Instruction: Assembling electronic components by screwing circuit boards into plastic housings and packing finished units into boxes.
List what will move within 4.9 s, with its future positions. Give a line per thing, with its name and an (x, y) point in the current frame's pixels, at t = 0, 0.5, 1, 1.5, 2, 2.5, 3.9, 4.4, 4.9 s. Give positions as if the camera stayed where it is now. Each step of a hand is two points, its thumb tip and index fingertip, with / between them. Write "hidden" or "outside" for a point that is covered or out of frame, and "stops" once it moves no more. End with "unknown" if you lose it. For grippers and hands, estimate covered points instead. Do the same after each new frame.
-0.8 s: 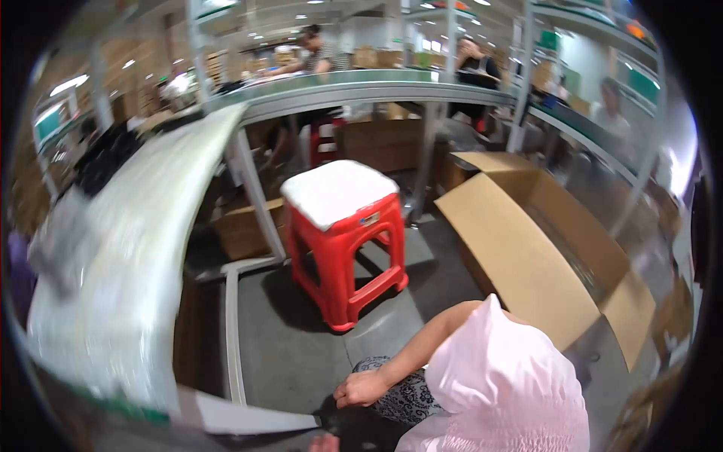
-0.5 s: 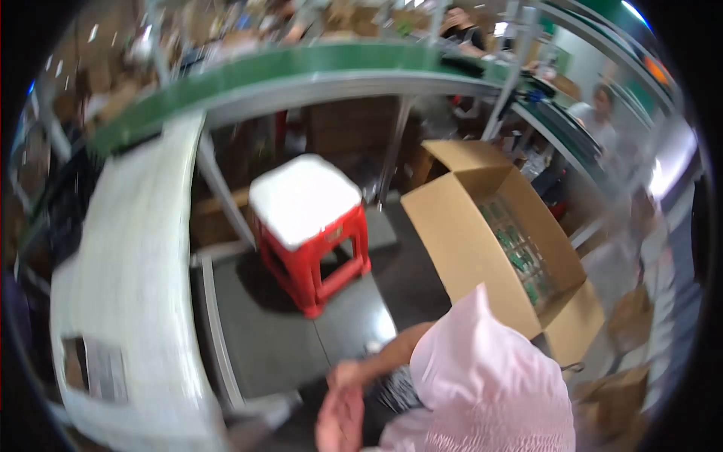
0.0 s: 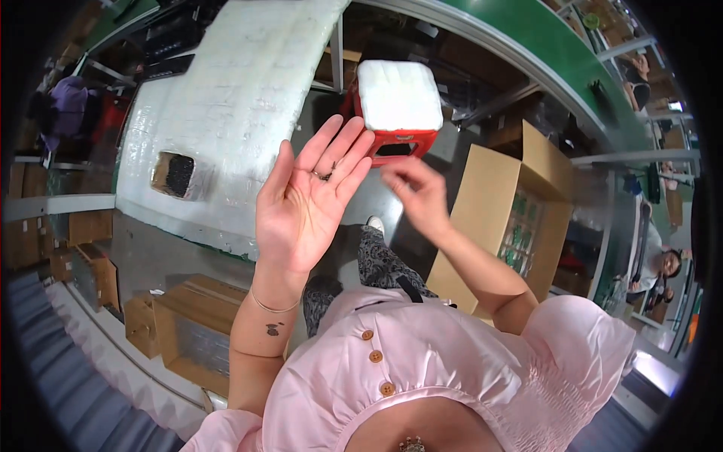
bunch of small dark screws: (323, 174) (357, 101) (221, 87) hidden hidden hidden hidden hidden hidden
single small screw: hidden hidden (250, 46) (201, 27) (181, 54) (207, 49) hidden hidden hidden
left hand: (287, 142)/(341, 119) (296, 53)/(372, 38) (168, 61)/(251, 28) (150, 133)/(160, 101) (164, 180)/(162, 171) (162, 204)/(164, 191) (188, 270)/(184, 269) (235, 95)/(241, 87) (340, 229)/(320, 217)
right hand: (386, 182)/(384, 175) (403, 105)/(385, 72) (268, 50)/(248, 36) (205, 25)/(204, 26) (183, 52)/(183, 54) (211, 45)/(212, 48) unknown

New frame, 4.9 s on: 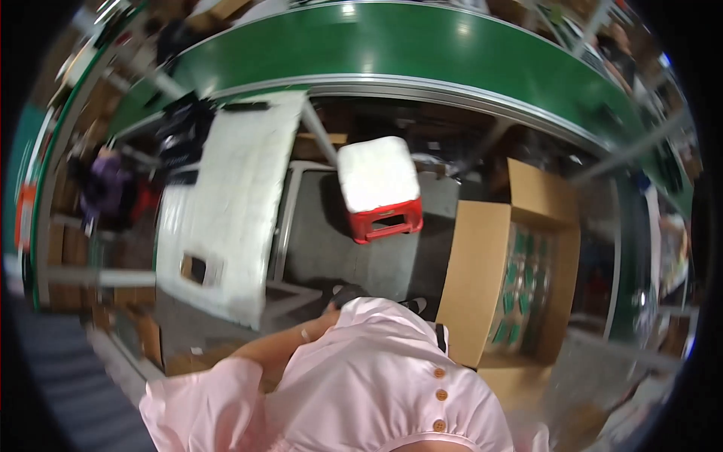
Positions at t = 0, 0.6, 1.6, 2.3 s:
clear plastic compartment tray: (522, 287) (522, 287) (525, 296) (462, 367)
left hand: (341, 308)/(327, 298) (420, 268)/(413, 263) (486, 262)/(495, 260) (588, 283)/(567, 288)
right hand: (446, 341)/(446, 339) (479, 331)/(480, 328) (529, 299)/(531, 297) (460, 381)/(460, 384)

